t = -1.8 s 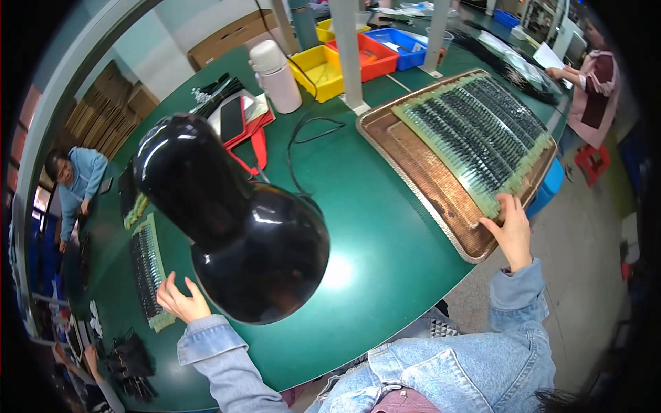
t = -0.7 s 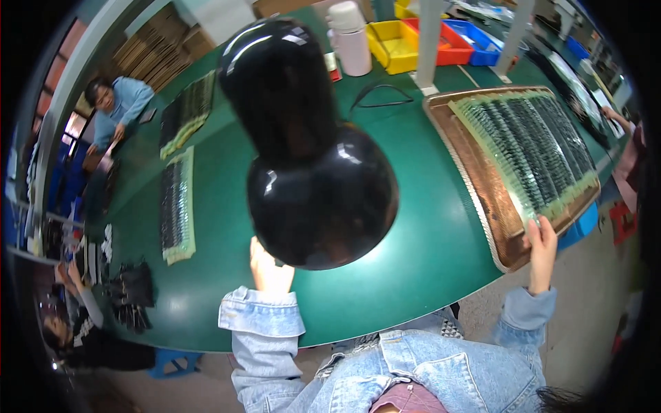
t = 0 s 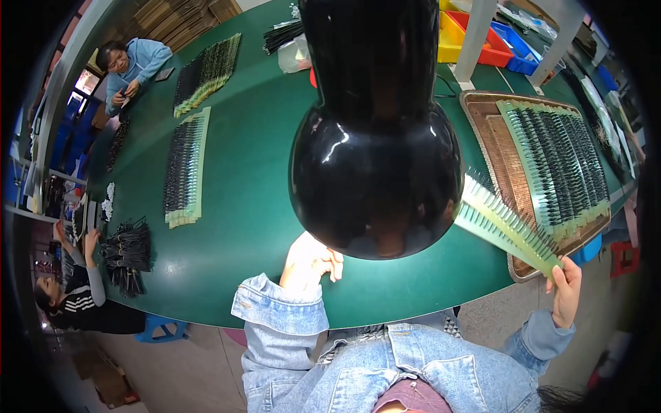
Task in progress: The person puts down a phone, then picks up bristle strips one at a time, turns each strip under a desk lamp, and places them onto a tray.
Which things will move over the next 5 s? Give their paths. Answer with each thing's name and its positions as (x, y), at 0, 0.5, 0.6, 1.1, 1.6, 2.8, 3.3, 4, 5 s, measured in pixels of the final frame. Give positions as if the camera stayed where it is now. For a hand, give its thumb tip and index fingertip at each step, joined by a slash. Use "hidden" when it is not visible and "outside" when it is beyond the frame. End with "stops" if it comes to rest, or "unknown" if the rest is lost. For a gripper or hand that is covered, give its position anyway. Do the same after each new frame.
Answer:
green strip with black bristles: (496, 220) (377, 250) (360, 249) (283, 249) (257, 253) (313, 247) (320, 250) (470, 198) (324, 259)
left hand: (317, 238)/(331, 232) (257, 245)/(275, 233) (241, 248)/(260, 231) (219, 253)/(231, 240) (216, 254)/(226, 243) (308, 241)/(314, 240) (301, 247)/(298, 227) (269, 250)/(272, 229) (258, 297)/(264, 282)
right hand: (554, 264)/(550, 259) (489, 235)/(490, 229) (478, 213)/(478, 208) (453, 198)/(456, 206) (469, 243)/(476, 235) (512, 177)/(502, 168) (520, 178)/(506, 159) (523, 183)/(499, 157) (471, 191)/(451, 179)

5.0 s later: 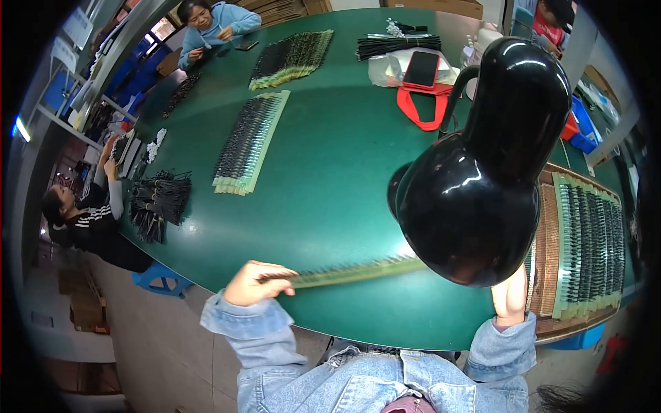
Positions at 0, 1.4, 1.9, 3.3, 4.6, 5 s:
green strip with black bristles: (367, 271) (261, 144) stops
green strip with black bristles: hidden (566, 235) (560, 241) (554, 240) (523, 268) (499, 288)
left hand: (289, 285)/(300, 273) (323, 194)/(325, 185) (300, 201)/(312, 182) (386, 235)/(384, 233) (414, 317)/(427, 309) (450, 371)/(461, 368)
right hand: (514, 249)/(500, 233) (558, 300)/(569, 288) (550, 314)/(568, 305) (562, 287)/(571, 278) (543, 309)/(533, 310) (546, 352)/(539, 344)

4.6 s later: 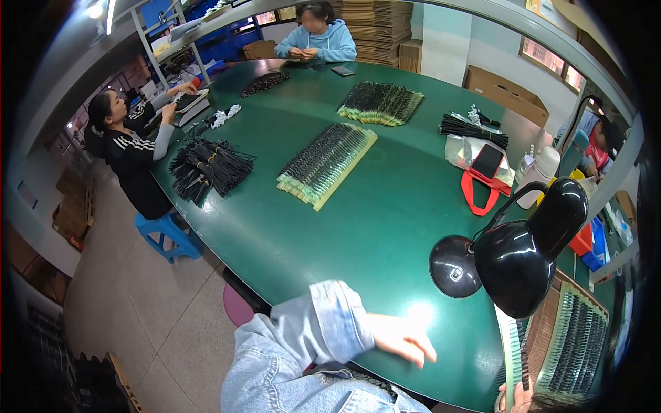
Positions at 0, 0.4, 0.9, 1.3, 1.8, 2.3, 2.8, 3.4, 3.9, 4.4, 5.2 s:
green strip with black bristles: (513, 346) (489, 357) (275, 360) (245, 373) (247, 360) (236, 355) (246, 350) (299, 349) (422, 332) (386, 291) (374, 257)
left hand: (421, 358)/(431, 356) outside outside outside (433, 395)/(443, 388) (426, 373)/(437, 364) (425, 352)/(435, 341) (421, 370)/(430, 362) (360, 290)/(375, 281) (362, 285)/(369, 276) (348, 235)/(358, 239)
right hand: (521, 382)/(511, 382) outside/(509, 412) (357, 391)/(342, 372) (310, 399)/(298, 377) (306, 394)/(295, 375) (290, 390)/(286, 367) (298, 392)/(293, 367) (356, 392)/(339, 367) (473, 382)/(465, 362) (473, 335)/(475, 325) (510, 310)/(502, 303)

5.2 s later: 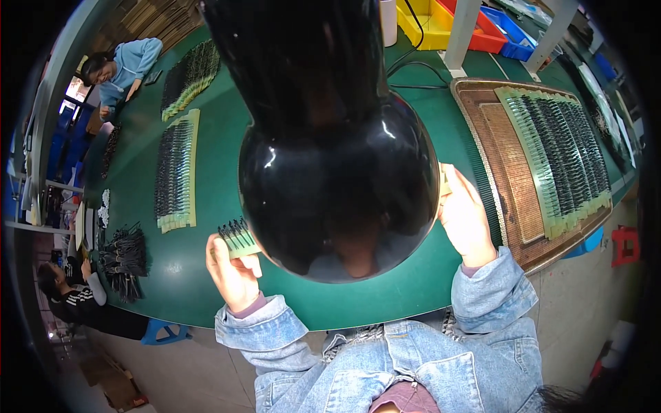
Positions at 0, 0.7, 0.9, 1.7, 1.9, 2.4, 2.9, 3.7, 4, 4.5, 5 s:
green strip with black bristles: (244, 240) (236, 260) (236, 261) (277, 268) (283, 266) (305, 264) (304, 248) (280, 245) (259, 244) (465, 189) (455, 191)
left hand: (210, 241)/(224, 233) (183, 273)/(195, 257) (184, 274)/(196, 258) (210, 286)/(216, 266) (221, 283)/(226, 262) (260, 276)/(264, 253) (269, 247)/(268, 232) (264, 248)/(237, 212) (253, 245)/(227, 212) (235, 245)/(226, 218) (238, 251)/(224, 227)
right hand: (444, 173)/(429, 171) (435, 217)/(431, 235) (439, 218)/(435, 236) (475, 200)/(470, 173) (476, 188)/(470, 164) (499, 175)/(488, 169) (509, 164)/(494, 147) (516, 168)/(501, 143) (514, 168)/(499, 144) (514, 181)/(493, 149) (501, 178)/(479, 155)

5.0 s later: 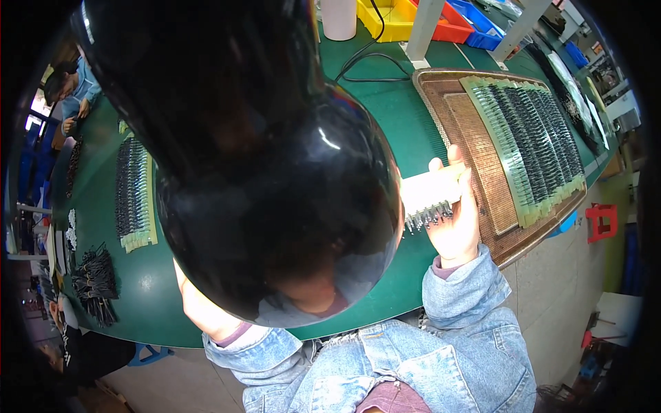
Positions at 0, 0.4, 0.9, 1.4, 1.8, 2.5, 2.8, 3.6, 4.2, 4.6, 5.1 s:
green strip with black bristles: (423, 194) (425, 189) (224, 275) (326, 251) (213, 223) (146, 173) (146, 175) (147, 182) stops
left hand: (200, 270)/(183, 245) (197, 290)/(190, 265) (201, 284)/(197, 273) (262, 290)/(260, 278) (190, 299)/(196, 298) (154, 207)/(141, 208) (153, 211)/(135, 212) (236, 244)/(232, 242) (243, 242)/(243, 239) (260, 250)/(260, 245) (272, 254)/(271, 247)
right hand: (471, 172)/(446, 148) (461, 167)/(438, 167) (458, 175)/(440, 169) (462, 169)/(449, 158) (426, 186)/(413, 167) (390, 210)/(385, 206) (386, 209)/(382, 205) (452, 262)/(446, 238) (516, 216)/(536, 198) (515, 211)/(534, 197) (509, 206)/(517, 198)

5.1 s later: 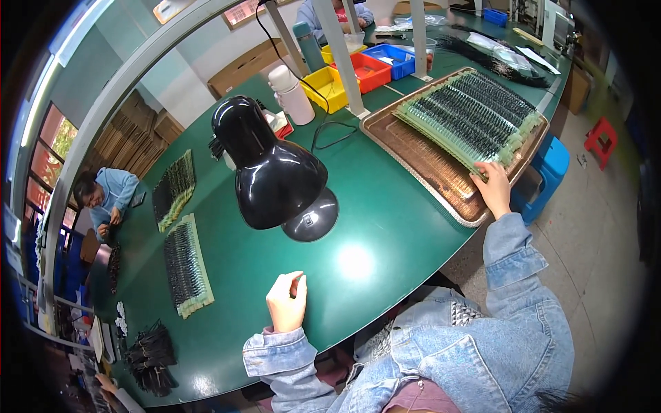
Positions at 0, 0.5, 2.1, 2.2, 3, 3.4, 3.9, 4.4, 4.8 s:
green strip with black bristles: (439, 140) (440, 138) (329, 273) (330, 274) (250, 286) (252, 291) (295, 278) (291, 278) (257, 284)
left hand: (302, 278)/(300, 273) (303, 276)/(301, 272) (280, 316)/(273, 304) (280, 317)/(273, 303) (225, 299)/(231, 293) (224, 308)/(230, 302) (265, 288)/(265, 282) (268, 280)/(254, 270) (256, 291)/(234, 277)
right hand: (476, 175)/(479, 165) (480, 169)/(486, 165) (386, 233)/(374, 223) (386, 233)/(375, 223) (381, 180)/(368, 185) (387, 180)/(371, 183) (409, 170)/(395, 167) (411, 155)/(396, 152) (414, 156)/(396, 153)

